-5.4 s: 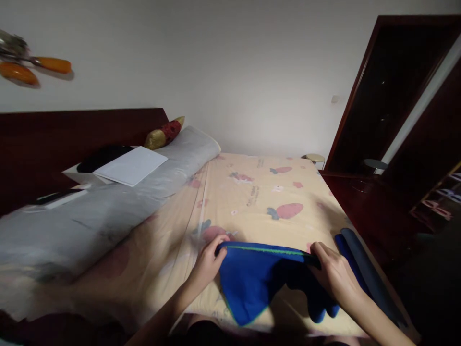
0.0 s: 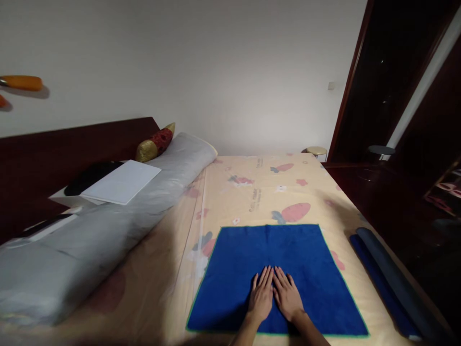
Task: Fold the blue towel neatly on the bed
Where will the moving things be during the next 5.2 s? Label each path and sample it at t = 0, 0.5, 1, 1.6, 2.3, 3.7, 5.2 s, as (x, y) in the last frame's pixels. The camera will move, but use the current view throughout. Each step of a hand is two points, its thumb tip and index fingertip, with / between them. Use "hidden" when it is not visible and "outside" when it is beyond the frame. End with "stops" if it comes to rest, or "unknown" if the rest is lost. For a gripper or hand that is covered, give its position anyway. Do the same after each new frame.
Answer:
left hand: (269, 287)/(272, 269) (228, 273)/(229, 258) (234, 249)/(232, 240) (266, 240)/(268, 229) (250, 238)/(249, 226) (237, 269)/(235, 254) (241, 290)/(243, 273)
right hand: (275, 287)/(272, 270) (309, 271)/(312, 255) (301, 249)/(303, 237) (274, 245)/(272, 233) (290, 238)/(290, 226) (304, 264)/(308, 249) (293, 293)/(293, 275)

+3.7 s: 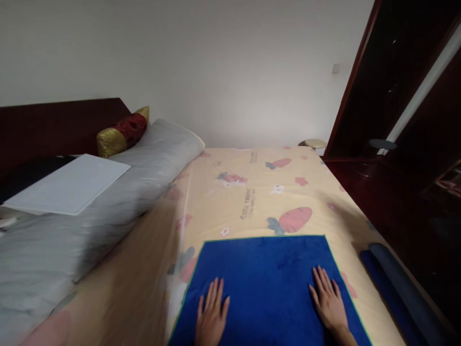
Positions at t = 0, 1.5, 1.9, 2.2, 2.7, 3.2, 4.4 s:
left hand: (226, 301)/(223, 282) (230, 334)/(233, 312) (264, 333)/(269, 309) (240, 334)/(239, 311) (240, 320)/(240, 298) (203, 308)/(198, 290) (262, 257)/(264, 243)
right hand: (308, 290)/(313, 270) (296, 330)/(296, 307) (271, 333)/(265, 319) (299, 330)/(300, 305) (295, 322)/(296, 298) (328, 303)/(332, 281) (269, 263)/(267, 248)

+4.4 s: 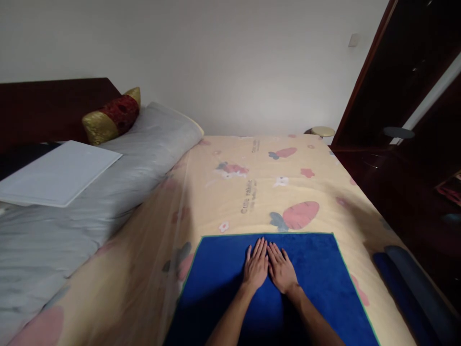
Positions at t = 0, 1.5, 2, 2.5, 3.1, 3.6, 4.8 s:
blue towel with green trim: (270, 294) (270, 294) (270, 288) (318, 307) outside outside (285, 240)
left hand: (264, 256)/(266, 241) (266, 234)/(268, 231) (265, 230)/(268, 231) (223, 204)/(222, 207) unknown

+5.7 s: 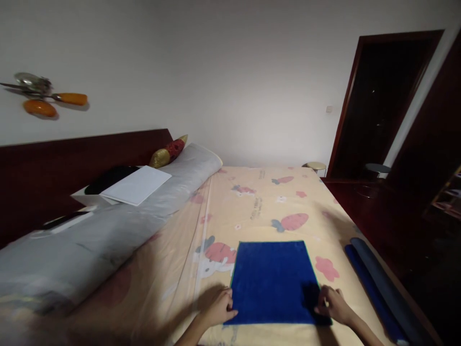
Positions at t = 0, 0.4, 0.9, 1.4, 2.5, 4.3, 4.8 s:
left hand: (236, 310)/(233, 311) (267, 295)/(269, 276) (239, 290)/(237, 274) (250, 290)/(250, 275) (263, 264)/(265, 251) unknown
right hand: (319, 305)/(320, 304) (277, 294)/(276, 277) (304, 293)/(309, 276) (289, 292)/(292, 275) (272, 265)/(271, 252) unknown

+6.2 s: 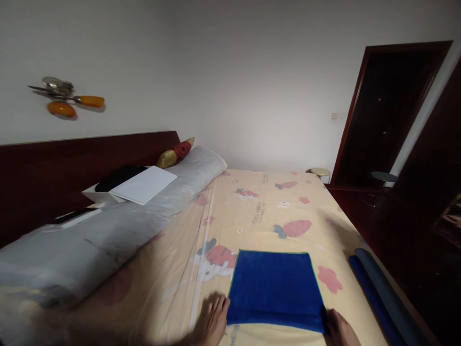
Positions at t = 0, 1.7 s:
left hand: (218, 320)/(230, 302) (237, 316)/(238, 309)
right hand: (329, 323)/(324, 320) outside/(297, 330)

